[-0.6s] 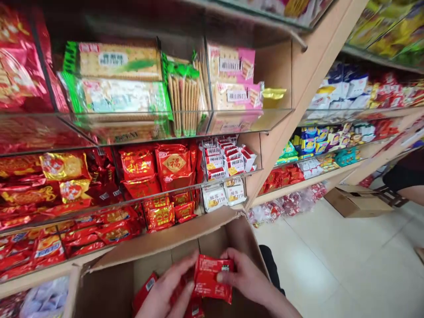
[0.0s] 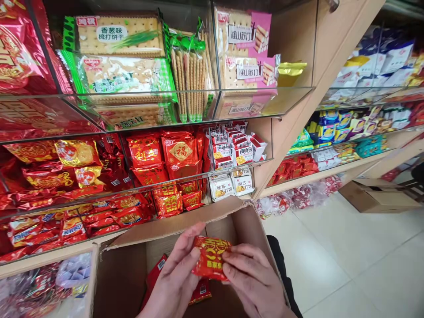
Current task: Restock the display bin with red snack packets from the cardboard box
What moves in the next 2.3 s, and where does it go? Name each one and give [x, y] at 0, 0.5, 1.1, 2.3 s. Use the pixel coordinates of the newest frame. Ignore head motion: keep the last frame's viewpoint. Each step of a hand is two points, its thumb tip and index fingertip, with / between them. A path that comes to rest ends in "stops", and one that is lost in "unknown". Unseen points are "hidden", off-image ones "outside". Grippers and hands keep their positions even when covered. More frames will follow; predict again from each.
red snack packet with gold print: [212, 257] [213, 242] [213, 243] [163, 204]
left hand: [194, 249]/[198, 227] [207, 253]/[191, 220] [208, 251]/[210, 247] [161, 207]/[156, 204]
right hand: [233, 275]/[223, 270] [227, 251]/[230, 234] [224, 256]/[224, 252] [211, 278]/[207, 275]

